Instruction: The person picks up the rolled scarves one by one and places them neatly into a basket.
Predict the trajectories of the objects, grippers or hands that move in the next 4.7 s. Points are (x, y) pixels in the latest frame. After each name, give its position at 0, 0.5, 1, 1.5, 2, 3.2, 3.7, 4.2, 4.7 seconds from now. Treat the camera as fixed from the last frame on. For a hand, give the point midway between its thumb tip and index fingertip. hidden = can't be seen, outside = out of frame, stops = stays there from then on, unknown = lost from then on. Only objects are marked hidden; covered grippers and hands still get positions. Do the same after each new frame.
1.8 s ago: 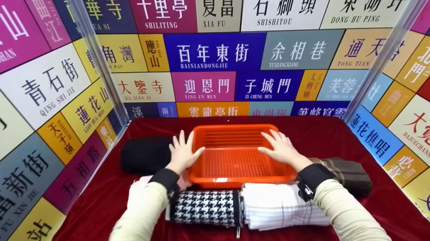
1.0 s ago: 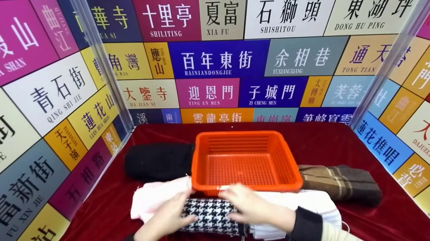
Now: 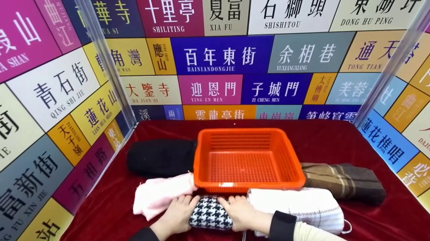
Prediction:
black and white houndstooth scarf: (211, 214) (210, 214) (212, 215) (211, 208) (231, 162) (239, 148) stops
left hand: (199, 207) (202, 207) (204, 210) (201, 203) (221, 158) (228, 143) (226, 143) (242, 129) (276, 198)
right hand: (230, 209) (227, 207) (227, 210) (225, 200) (246, 156) (258, 144) (260, 144) (267, 124) (313, 187)

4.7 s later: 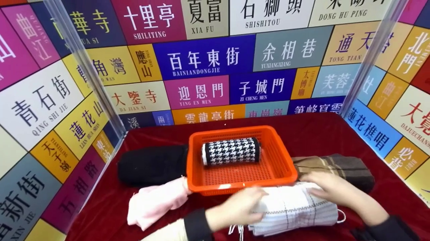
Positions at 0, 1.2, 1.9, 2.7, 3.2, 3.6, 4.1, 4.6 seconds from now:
white checked scarf: (292, 209) (288, 212) (288, 210) (260, 162) (240, 165) (240, 168) stops
left hand: (269, 195) (262, 207) (263, 207) (230, 148) (214, 160) (223, 160) (229, 161) (230, 136)
right hand: (305, 181) (312, 198) (315, 196) (290, 140) (264, 152) (264, 160) (263, 162) (295, 124)

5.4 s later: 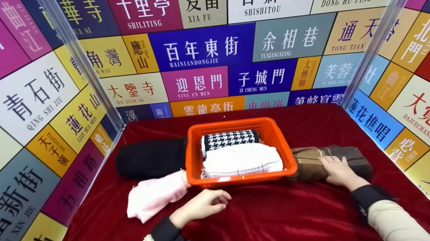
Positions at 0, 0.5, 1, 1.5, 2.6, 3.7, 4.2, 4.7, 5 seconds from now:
brown plaid scarf: (330, 164) (329, 161) (320, 151) (307, 137) (240, 209) (245, 210) (245, 208) (244, 158) (240, 142)
left hand: (232, 199) (228, 198) (228, 199) (227, 194) (227, 198) (222, 207) (220, 204) (220, 153) (218, 139)

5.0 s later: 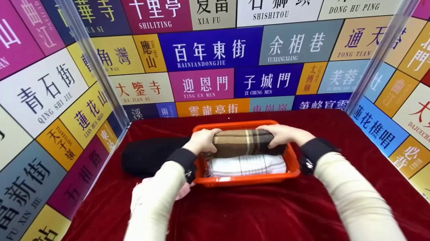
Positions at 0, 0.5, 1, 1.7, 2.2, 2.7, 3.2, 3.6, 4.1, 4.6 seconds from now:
pink scarf: (145, 190) (145, 190) (145, 190) (145, 190) (159, 191) (162, 189) (159, 195) (189, 209) (238, 211) (244, 211)
left hand: (223, 139) (235, 139) (236, 141) (215, 144) (172, 182) (166, 185) (161, 189) (204, 198) (241, 199) (243, 198)
right hand: (266, 137) (257, 135) (254, 136) (275, 138) (266, 204) (266, 201) (269, 198) (262, 195) (252, 198) (258, 195)

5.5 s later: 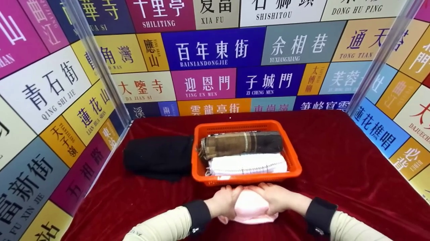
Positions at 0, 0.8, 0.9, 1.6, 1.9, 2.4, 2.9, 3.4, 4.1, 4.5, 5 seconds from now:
pink scarf: (249, 206) (249, 202) (250, 200) (246, 135) (246, 129) (248, 151) (249, 162) stops
left hand: (241, 200) (237, 194) (237, 191) (236, 130) (235, 122) (235, 146) (243, 155) (239, 160) (166, 140) (154, 150) (155, 151)
right hand: (261, 197) (263, 194) (264, 191) (259, 128) (258, 123) (263, 144) (258, 155) (258, 157) (313, 143) (327, 166) (327, 172)

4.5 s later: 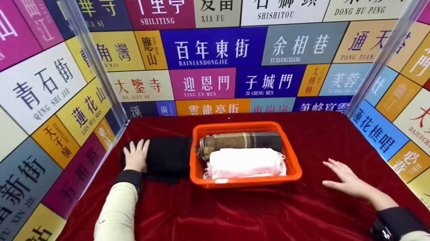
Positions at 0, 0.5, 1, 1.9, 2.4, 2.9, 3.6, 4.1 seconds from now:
black scarf: (156, 158) (158, 156) (156, 156) (252, 199) (261, 219) (256, 217) (249, 222) (249, 224)
left hand: (152, 151) (152, 152) (147, 144) (209, 158) (224, 193) (237, 201) (225, 211) (221, 214)
right hand: (327, 169) (327, 175) (323, 166) (281, 142) unknown

